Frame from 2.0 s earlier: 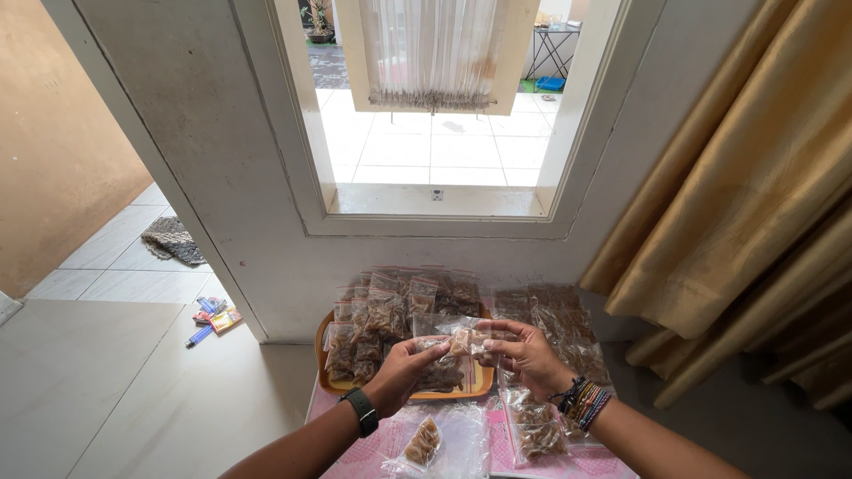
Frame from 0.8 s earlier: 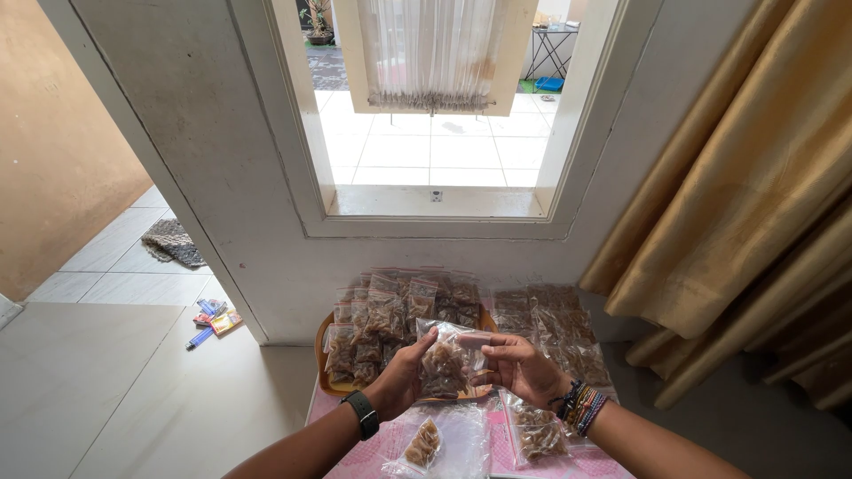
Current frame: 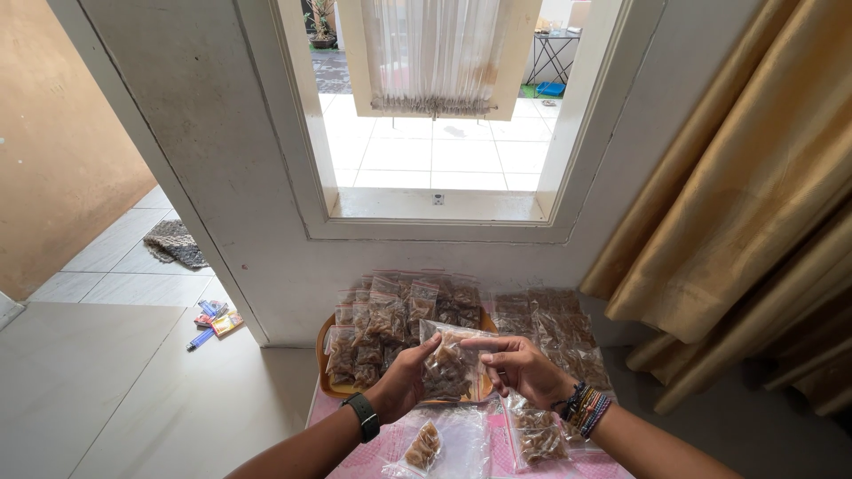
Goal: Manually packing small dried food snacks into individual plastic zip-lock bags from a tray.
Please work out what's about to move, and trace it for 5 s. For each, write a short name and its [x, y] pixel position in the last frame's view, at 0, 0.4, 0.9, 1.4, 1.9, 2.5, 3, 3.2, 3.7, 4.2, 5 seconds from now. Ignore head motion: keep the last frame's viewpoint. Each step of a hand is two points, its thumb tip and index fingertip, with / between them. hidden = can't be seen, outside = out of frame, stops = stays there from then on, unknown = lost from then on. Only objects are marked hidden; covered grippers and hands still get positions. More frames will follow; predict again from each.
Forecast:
left hand: [437, 336]/[461, 347] [449, 354]/[459, 355] [454, 366]/[461, 356] [443, 342]/[466, 352] [443, 343]/[464, 356] [435, 338]/[454, 352] [437, 335]/[457, 349] [436, 341]/[454, 350] [440, 341]/[456, 352] [444, 345]/[456, 356] [447, 342]/[461, 356]
right hand: [486, 357]/[463, 342] [485, 359]/[461, 340] [487, 358]/[471, 349] [483, 364]/[459, 344] [491, 361]/[464, 338] [505, 365]/[469, 341] [499, 363]/[469, 333] [496, 364]/[469, 334] [482, 354]/[479, 352] [478, 355]/[485, 360] [478, 359]/[489, 355]

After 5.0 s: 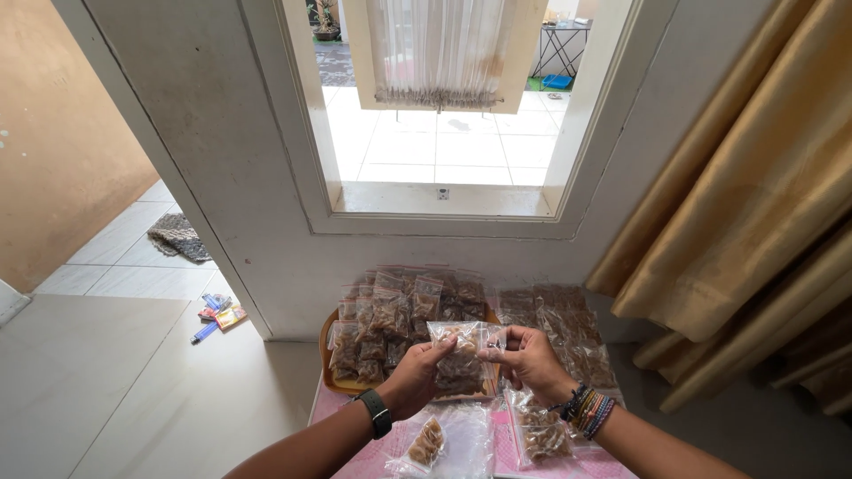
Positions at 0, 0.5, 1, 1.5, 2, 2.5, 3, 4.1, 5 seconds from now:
clear zip-lock bag filled with snack packets: [463, 357] [463, 353] [461, 352] [459, 354] [458, 356] [457, 356] [457, 356] [453, 351] [452, 333]
left hand: [453, 339]/[467, 353] [452, 340]/[464, 347] [455, 347]/[465, 348] [454, 351]/[459, 348] [455, 350]/[459, 347] [455, 352]/[461, 350] [460, 358]/[460, 348] [454, 351]/[454, 345] [445, 338]/[443, 336]
right hand: [484, 356]/[495, 352] [486, 352]/[492, 349] [488, 349]/[494, 356] [485, 360]/[479, 344] [483, 365]/[478, 342] [487, 361]/[478, 338] [486, 364]/[478, 342] [497, 337]/[490, 341] [475, 348]/[463, 366]

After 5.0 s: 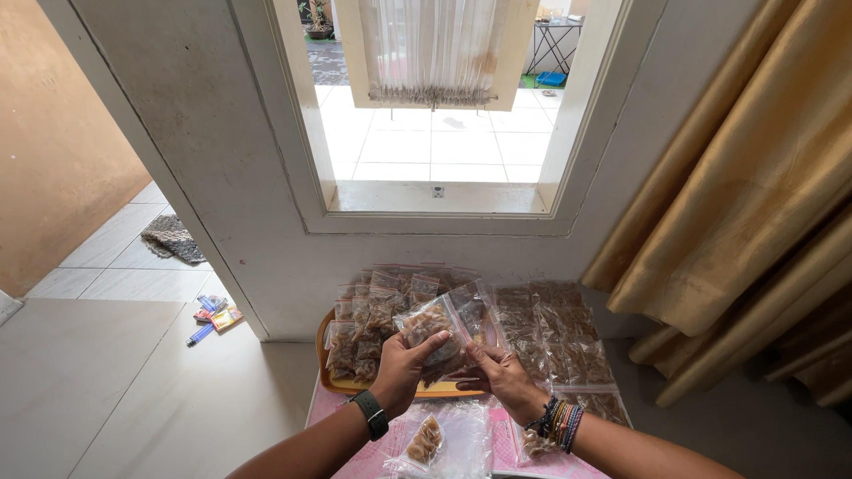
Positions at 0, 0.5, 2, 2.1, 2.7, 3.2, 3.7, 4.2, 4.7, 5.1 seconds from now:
clear zip-lock bag filled with snack packets: [446, 333] [454, 331] [463, 361] [464, 362] [470, 362] [470, 364] [469, 365] [468, 365] [465, 364] [462, 357]
left hand: [440, 338]/[437, 335] [441, 338]/[445, 335] [447, 348]/[449, 342] [448, 347]/[450, 343] [444, 346]/[451, 337] [433, 341]/[449, 332] [420, 345]/[439, 336] [429, 344]/[440, 326] [451, 353]/[452, 351] [445, 340]/[455, 343]
right hand: [470, 348]/[457, 365] [486, 338]/[472, 331] [488, 351]/[475, 341] [490, 350]/[476, 339] [500, 345]/[482, 334] [507, 342]/[484, 331] [511, 343]/[495, 342] [509, 346]/[499, 349] [507, 342]/[498, 349] [497, 344]/[491, 345]

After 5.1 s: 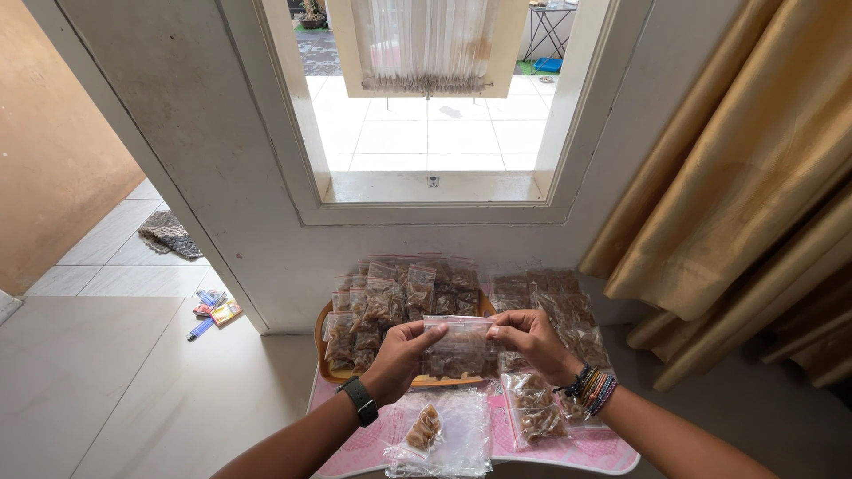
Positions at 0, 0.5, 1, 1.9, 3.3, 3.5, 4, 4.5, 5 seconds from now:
clear zip-lock bag filled with snack packets: [458, 347] [458, 347] [463, 339] [471, 335] [456, 341] [457, 341] [476, 343] [548, 361] [594, 391]
left hand: [441, 331]/[450, 334] [447, 350]/[451, 337] [458, 355]/[461, 339] [445, 372]/[442, 314] [457, 354]/[453, 337] [455, 353]/[454, 337] [455, 351]/[455, 333] [445, 346]/[441, 325] [440, 346]/[437, 327]
right hand: [493, 333]/[487, 334] [493, 336]/[489, 337] [496, 315]/[486, 348] [498, 313]/[490, 320] [478, 351]/[472, 336] [481, 349]/[473, 329] [499, 345]/[492, 327] [570, 359]/[562, 347] [612, 384]/[608, 382]

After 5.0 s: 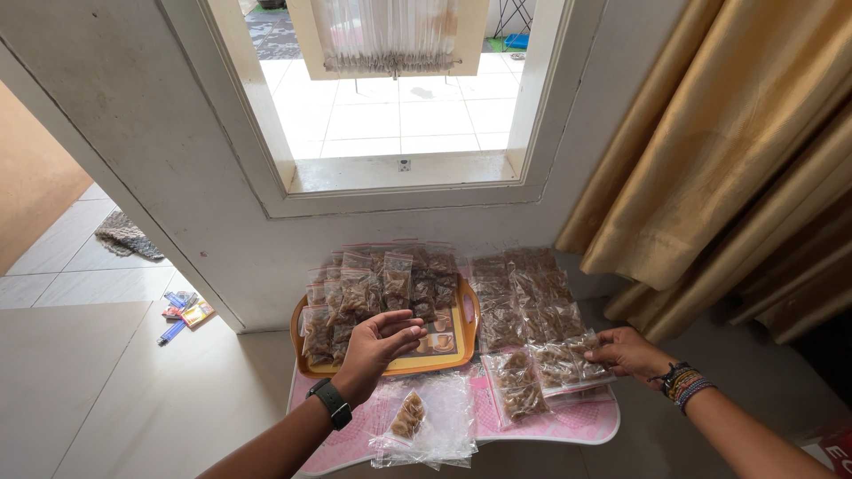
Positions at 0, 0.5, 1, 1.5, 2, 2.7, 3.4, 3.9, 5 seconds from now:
clear zip-lock bag filled with snack packets: [568, 365] [569, 369] [546, 378] stops
empty clear zip-lock bag: hidden hidden [428, 420] [423, 425] [425, 426] [430, 400] [421, 311] [423, 340] [423, 312]
small packet of golden snacks: [407, 416] [407, 416] [407, 416] [404, 417] [401, 416] [394, 414] stops
left hand: [414, 333]/[411, 314] [413, 334]/[410, 316] [423, 362]/[423, 353] [408, 406]/[400, 396] [394, 404]/[404, 391] [389, 396]/[400, 382] [418, 334]/[419, 333] [432, 336]/[436, 334] [406, 323]/[407, 311]
right hand: [587, 356]/[584, 354] [588, 365]/[591, 355] [512, 362]/[513, 361] [437, 416]/[447, 415] [438, 411]/[444, 415] [458, 355]/[463, 356] [481, 283]/[466, 295] [418, 392]/[415, 312] [456, 300]/[442, 303]

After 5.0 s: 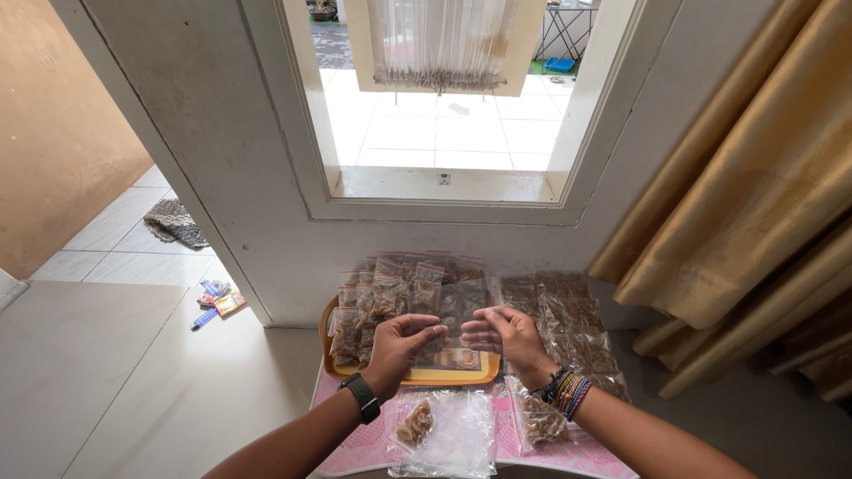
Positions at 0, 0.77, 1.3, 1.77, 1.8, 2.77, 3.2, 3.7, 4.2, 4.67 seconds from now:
empty clear zip-lock bag: [457, 323] [436, 310] [450, 309] [447, 315] [447, 315] [448, 320] [449, 326] [450, 328] [453, 332] [457, 332]
small packet of brown snacks: hidden hidden [500, 309] [506, 318] [505, 321] [506, 331] [506, 331] [500, 330] [494, 339] [495, 347]
left hand: [437, 333]/[439, 321] [416, 310]/[417, 303] [427, 318]/[427, 303] [431, 322]/[433, 309] [430, 322]/[434, 309] [433, 323]/[439, 320] [434, 324]/[440, 322] [438, 327]/[444, 325] stops
right hand: [488, 314]/[474, 316] [427, 320]/[422, 313] [495, 318]/[493, 306] [509, 310]/[504, 307] [506, 318]/[501, 310] [505, 326]/[501, 310] [500, 328]/[505, 312] [500, 329]/[506, 312] [498, 333]/[496, 324] [498, 330]/[489, 327]

